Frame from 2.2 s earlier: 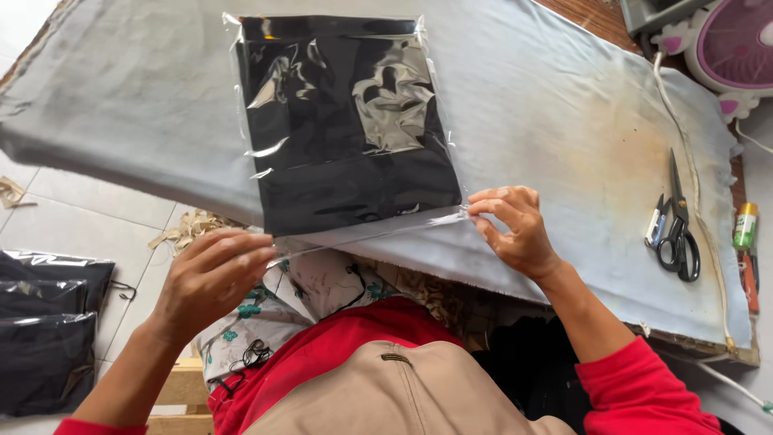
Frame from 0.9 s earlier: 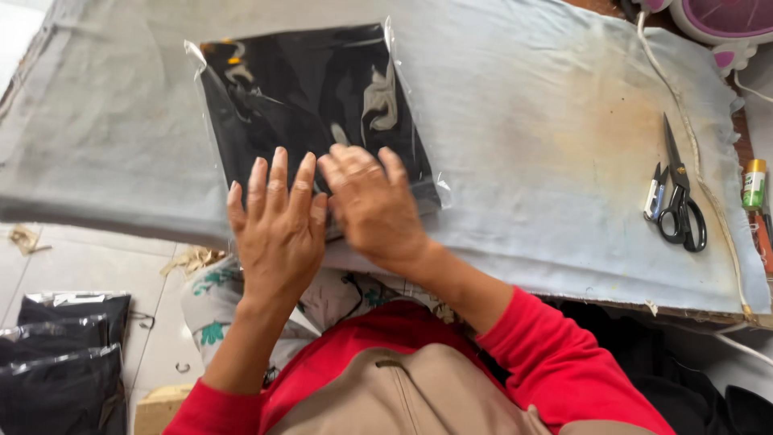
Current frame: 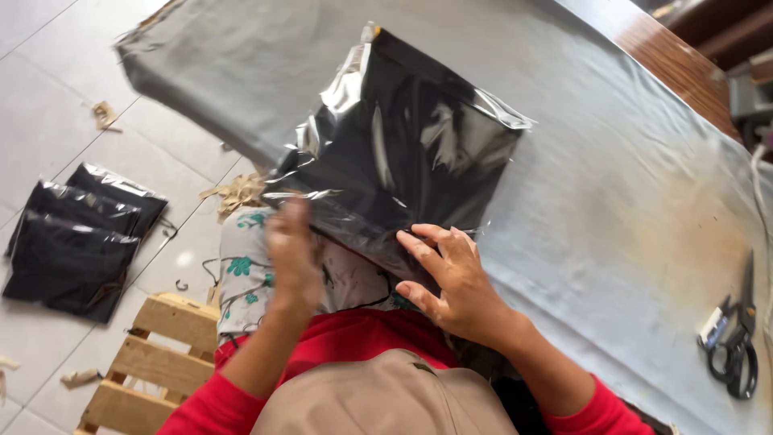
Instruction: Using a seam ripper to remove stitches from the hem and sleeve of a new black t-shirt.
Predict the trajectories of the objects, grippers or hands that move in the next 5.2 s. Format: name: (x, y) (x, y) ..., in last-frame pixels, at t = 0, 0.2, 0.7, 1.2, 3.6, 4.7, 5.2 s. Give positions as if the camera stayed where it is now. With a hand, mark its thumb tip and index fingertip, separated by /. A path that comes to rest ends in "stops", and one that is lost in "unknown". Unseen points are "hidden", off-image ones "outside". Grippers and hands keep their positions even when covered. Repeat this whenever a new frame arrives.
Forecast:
black shirt in clear plastic bag: (399, 157) (382, 169) (249, 144) (34, 260) hidden hidden hidden
left hand: (300, 206)/(296, 215) (353, 226)/(337, 213) (154, 355)/(136, 277) (174, 337)/(143, 335) (472, 381)/(476, 379) (588, 420)/(610, 415) unknown
right hand: (400, 296)/(401, 244) (393, 268)/(391, 224) (225, 195)/(212, 169) (6, 251)/(2, 258) outside outside outside

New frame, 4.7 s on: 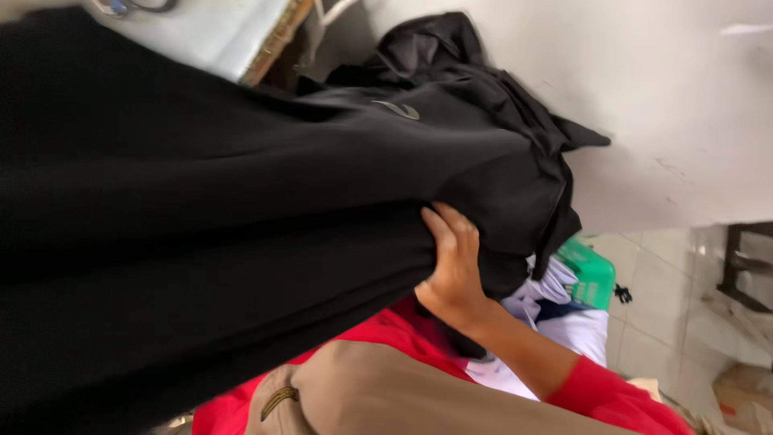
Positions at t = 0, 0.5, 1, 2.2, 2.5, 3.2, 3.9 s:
black t-shirt: (242, 217) (149, 141) hidden outside outside outside outside
right hand: (412, 250)/(421, 221) outside outside (135, 239)/(89, 239) (199, 170)/(162, 150) (148, 322)/(88, 330) (231, 116)/(199, 100)

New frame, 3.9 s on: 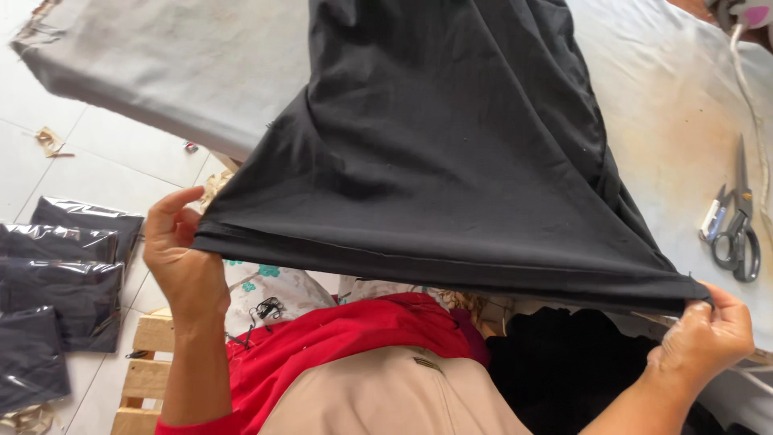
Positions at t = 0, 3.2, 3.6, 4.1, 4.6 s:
black t-shirt: (447, 145) (407, 135) (413, 153) (456, 155) (428, 162)
small thread snips: (715, 215) (715, 215) (715, 215) (715, 215) (688, 198)
left hand: (224, 224)/(201, 200) (240, 193)/(233, 177) (371, 241)/(370, 237) (399, 248)/(402, 277) (477, 265)/(483, 289)
right hand: (695, 312)/(703, 290) (732, 268)/(750, 258) (726, 244)/(747, 238) outside (686, 229)/(687, 222)

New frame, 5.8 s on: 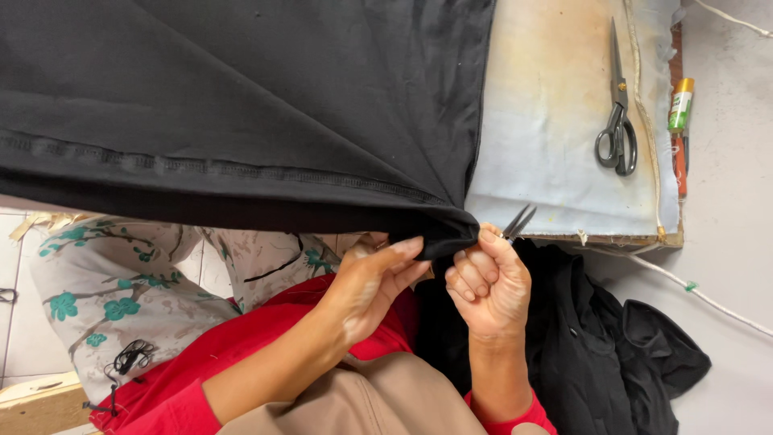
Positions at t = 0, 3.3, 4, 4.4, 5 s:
black t-shirt: (266, 97) (347, 28) outside outside (326, 7)
small thread snips: (515, 227) (409, 169) (153, 126) (160, 186) (170, 195)
left hand: (418, 245)/(408, 240) (81, 252)/(118, 229) (132, 217)/(116, 198) (148, 217)/(153, 199) (166, 230)/(181, 236)
right hand: (482, 240)/(486, 249) (381, 175)/(352, 171) (109, 156)/(109, 169) (95, 228)/(71, 214) (95, 224)/(80, 218)

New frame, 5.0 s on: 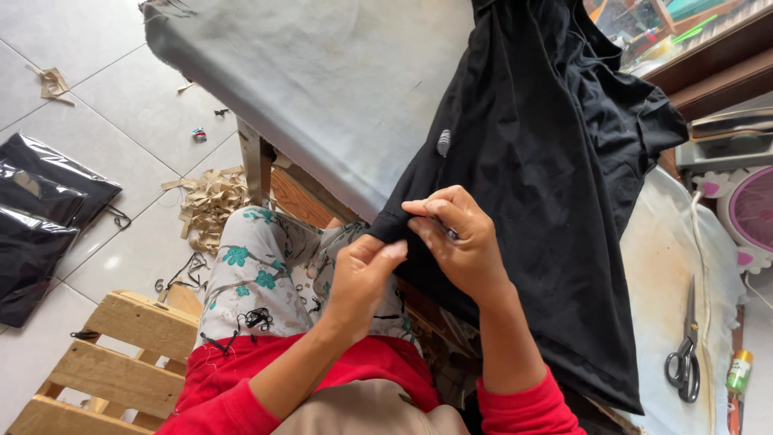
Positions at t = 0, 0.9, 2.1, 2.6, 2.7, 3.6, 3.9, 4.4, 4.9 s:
black t-shirt: (537, 181) (533, 179) (542, 184) (540, 184) (541, 185) (537, 191) (533, 192) (530, 192) (543, 198)
small thread snips: (447, 230) (447, 253) (428, 318) (421, 233) (422, 232) (446, 261) (423, 265) (420, 255) (421, 248)
left hand: (405, 245)/(408, 253) (375, 226)/(409, 232) (381, 230)/(391, 237) (382, 227)/(402, 229) (386, 230)/(405, 231) (399, 260)/(403, 273) (366, 237)/(373, 246) (364, 231)/(368, 228) (364, 228)/(370, 220)
right hand: (411, 224)/(411, 217) (413, 248)/(408, 261) (404, 335)/(403, 315) (423, 250)/(420, 224) (422, 247)/(419, 222) (415, 258)/(416, 273) (396, 270)/(396, 260) (391, 246)/(386, 245) (411, 258)/(416, 251)

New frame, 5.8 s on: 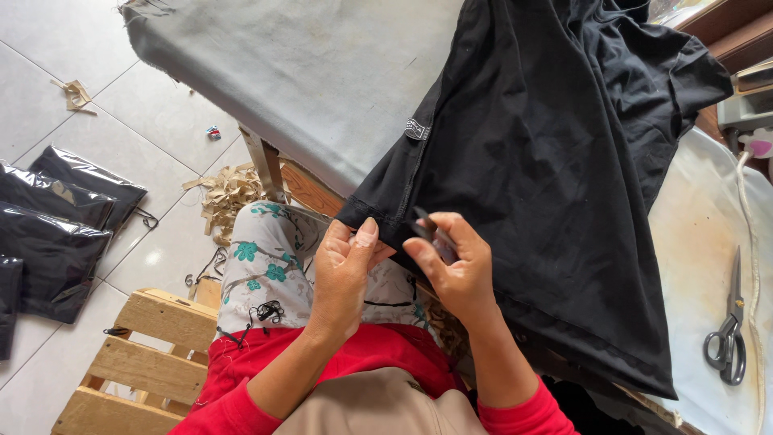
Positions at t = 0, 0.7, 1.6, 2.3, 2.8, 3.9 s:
small thread snips: (434, 234) (412, 239) (415, 241) (430, 255) (431, 280) (449, 282)
left hand: (376, 223)/(381, 218) (364, 220)/(369, 214) (366, 225)/(375, 218) (380, 233)/(386, 227) (388, 249)/(397, 251) (361, 248)/(367, 238)
right hand: (411, 243)/(418, 229) (399, 248)/(408, 244) (406, 249)/(407, 264) (395, 258)/(399, 260) (400, 277)/(398, 284) (418, 278)/(409, 279)

